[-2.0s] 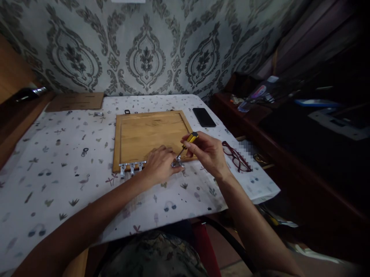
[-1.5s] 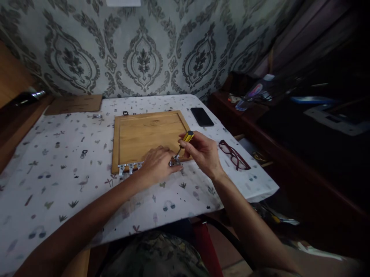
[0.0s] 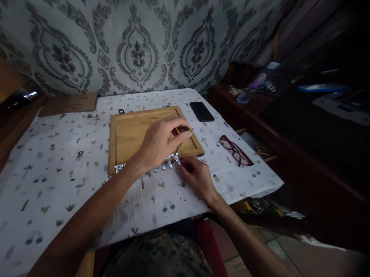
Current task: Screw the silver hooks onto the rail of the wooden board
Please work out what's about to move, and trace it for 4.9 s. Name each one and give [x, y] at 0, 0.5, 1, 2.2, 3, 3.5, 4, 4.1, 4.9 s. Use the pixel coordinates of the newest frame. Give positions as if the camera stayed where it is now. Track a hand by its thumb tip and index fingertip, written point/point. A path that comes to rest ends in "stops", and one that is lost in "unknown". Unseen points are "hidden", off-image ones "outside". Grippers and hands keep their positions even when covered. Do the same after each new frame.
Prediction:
left hand: [188, 131]/[190, 132] [189, 132]/[190, 132] [189, 133]/[191, 134] [212, 121]/[210, 134] [197, 111]/[195, 122] [205, 106]/[202, 125] [200, 110]/[196, 124] [198, 111]/[194, 122] [203, 109]/[198, 123]

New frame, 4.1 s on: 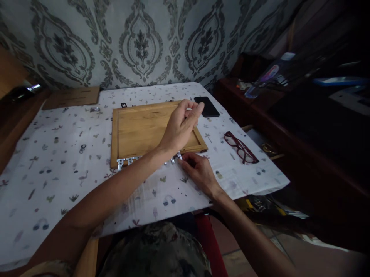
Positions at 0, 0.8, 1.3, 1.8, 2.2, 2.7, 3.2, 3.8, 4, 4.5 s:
left hand: [203, 103]/[198, 116] [208, 102]/[203, 117] [193, 131]/[193, 128] [192, 126]/[185, 125] [192, 130]/[186, 129] [192, 130]/[186, 129] [188, 136]/[190, 133] [203, 123]/[191, 133] [199, 111]/[187, 130] [197, 113]/[190, 129]

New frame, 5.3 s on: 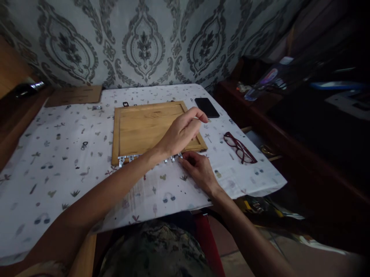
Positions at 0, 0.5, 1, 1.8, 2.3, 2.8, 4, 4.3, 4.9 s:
left hand: [198, 121]/[204, 124] [217, 112]/[209, 125] [203, 104]/[198, 117] [204, 107]/[200, 120] [206, 108]/[201, 121] [205, 110]/[206, 119] [198, 114]/[202, 116] [198, 119]/[202, 120] [208, 113]/[204, 121]

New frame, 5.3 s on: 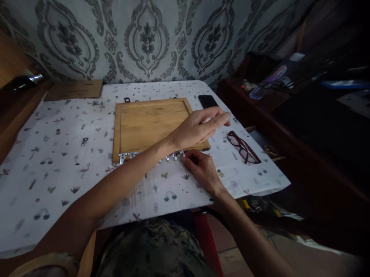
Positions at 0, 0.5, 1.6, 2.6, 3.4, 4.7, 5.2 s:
left hand: [229, 113]/[225, 128] [217, 104]/[207, 121] [220, 99]/[214, 121] [224, 101]/[218, 121] [221, 97]/[211, 118] [229, 93]/[215, 117] [229, 94]/[216, 117]

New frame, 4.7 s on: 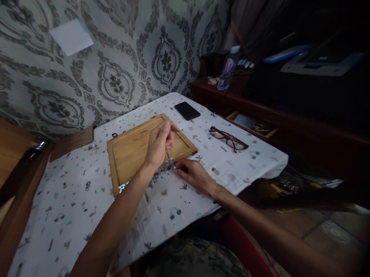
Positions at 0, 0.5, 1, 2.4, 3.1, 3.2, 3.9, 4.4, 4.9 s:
yellow and black screwdriver: [167, 150] [166, 152] [165, 153] [162, 158] [162, 158] [162, 158] hidden hidden hidden
left hand: [169, 118]/[176, 132] [169, 118]/[176, 132] [164, 123]/[170, 135] [176, 137]/[182, 138] [168, 123]/[178, 137] [173, 125]/[181, 139] [147, 123]/[164, 138] [157, 125]/[170, 140] [164, 121]/[173, 135]

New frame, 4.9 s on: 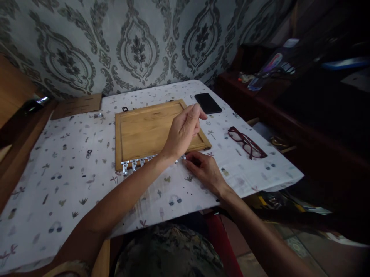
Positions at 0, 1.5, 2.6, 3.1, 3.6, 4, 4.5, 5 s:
left hand: [200, 100]/[203, 121] [212, 120]/[216, 131] [221, 111]/[209, 128] [202, 101]/[197, 122] [198, 104]/[197, 124] [198, 104]/[197, 125] [210, 110]/[211, 122] [202, 102]/[193, 119]

